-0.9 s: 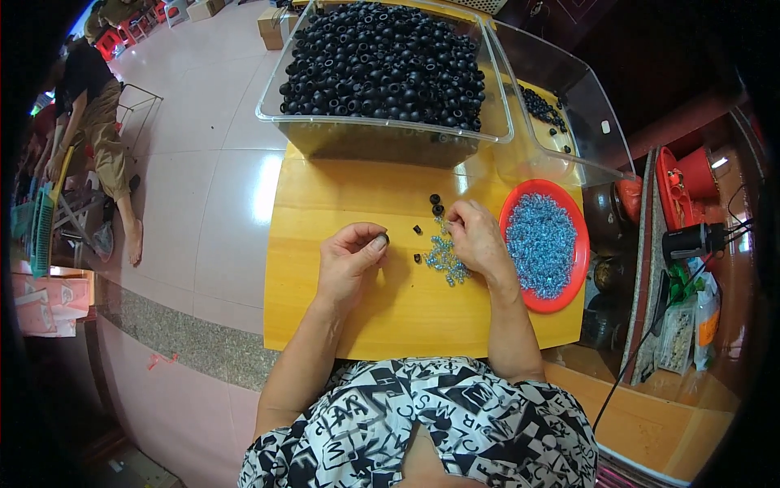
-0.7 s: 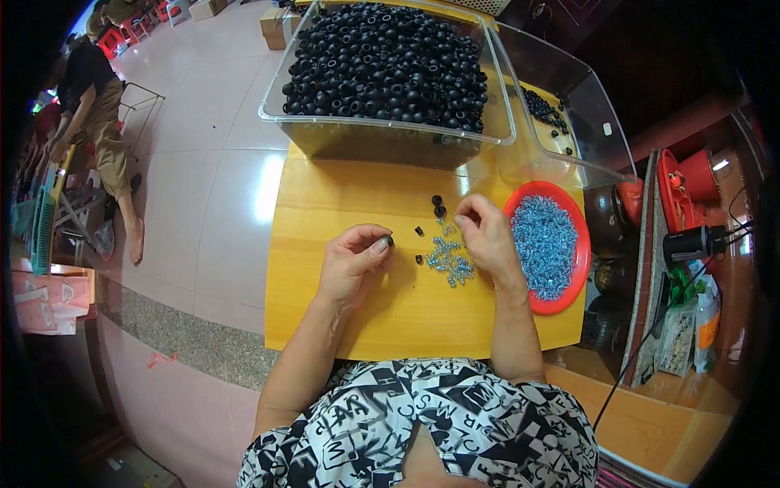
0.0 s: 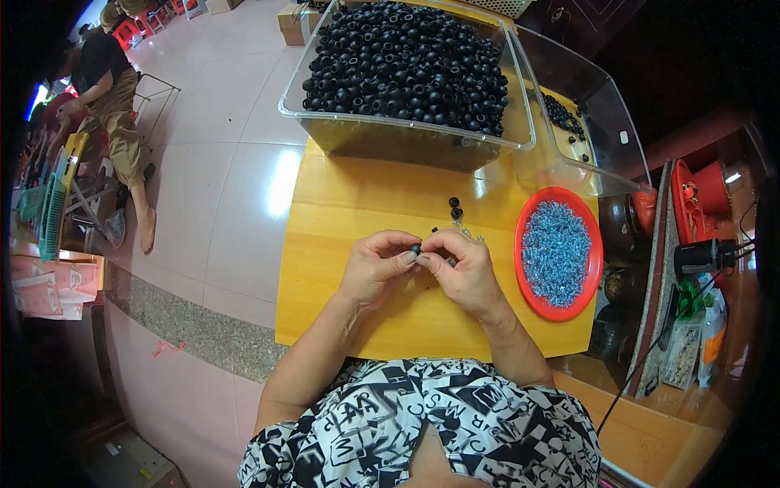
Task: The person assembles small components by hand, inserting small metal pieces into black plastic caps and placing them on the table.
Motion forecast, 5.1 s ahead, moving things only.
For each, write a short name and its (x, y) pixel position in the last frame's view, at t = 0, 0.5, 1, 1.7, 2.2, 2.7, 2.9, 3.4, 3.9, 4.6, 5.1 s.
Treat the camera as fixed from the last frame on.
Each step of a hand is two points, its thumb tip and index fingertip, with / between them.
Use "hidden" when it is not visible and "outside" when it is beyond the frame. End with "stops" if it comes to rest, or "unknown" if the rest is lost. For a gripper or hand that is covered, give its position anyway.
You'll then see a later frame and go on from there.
black plastic cap: (416, 249) (400, 236) (403, 235) (419, 251) (420, 253) (424, 263) (422, 264) (422, 255) (422, 261) (424, 252) (581, 140)
small black plastic insert: (435, 229) (435, 229) (438, 231) (428, 254) (427, 254) (427, 254) (428, 254) (429, 255) hidden hidden hidden
small metal piece: (418, 254) (400, 235) (403, 234) hidden hidden hidden hidden hidden hidden hidden hidden
left hand: (412, 255)/(415, 239) (395, 239)/(401, 230) (395, 239)/(402, 225) (414, 256)/(420, 245) (419, 258)/(423, 247) (420, 268)/(426, 257) (421, 270)/(425, 259) (423, 262)/(423, 250) (420, 265)/(422, 258) (422, 261)/(425, 250) (418, 259)/(416, 236)
right hand: (424, 259)/(427, 252) (462, 225)/(462, 216) (446, 234)/(444, 225) (435, 260)/(433, 251) (434, 255)/(435, 250) (436, 264)/(434, 260) (432, 264)/(432, 263) (435, 258)/(433, 253) (433, 262)/(435, 263) (430, 257)/(429, 249) (588, 149)/(585, 139)

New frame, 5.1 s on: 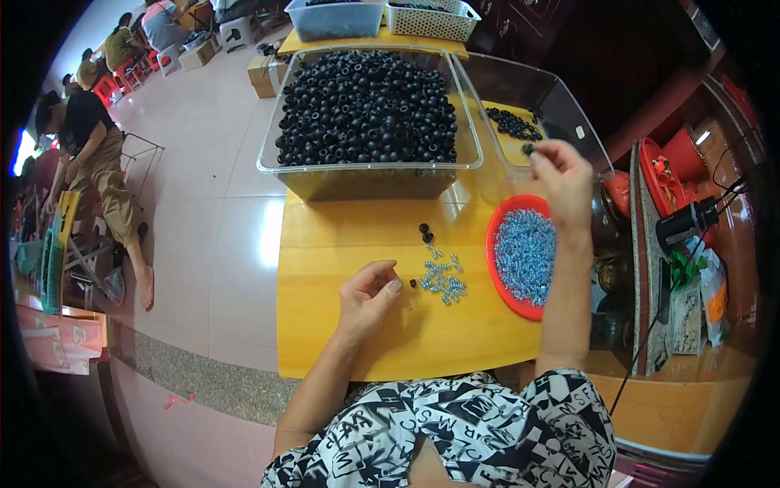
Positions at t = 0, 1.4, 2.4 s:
handful of black plastic caps: hidden (393, 97) (391, 236)
left hand: (398, 285)/(394, 265) (381, 63)/(391, 72) (370, 225)/(376, 219)
right hand: (535, 156)/(532, 147) (392, 62)/(382, 68) (383, 223)/(379, 223)

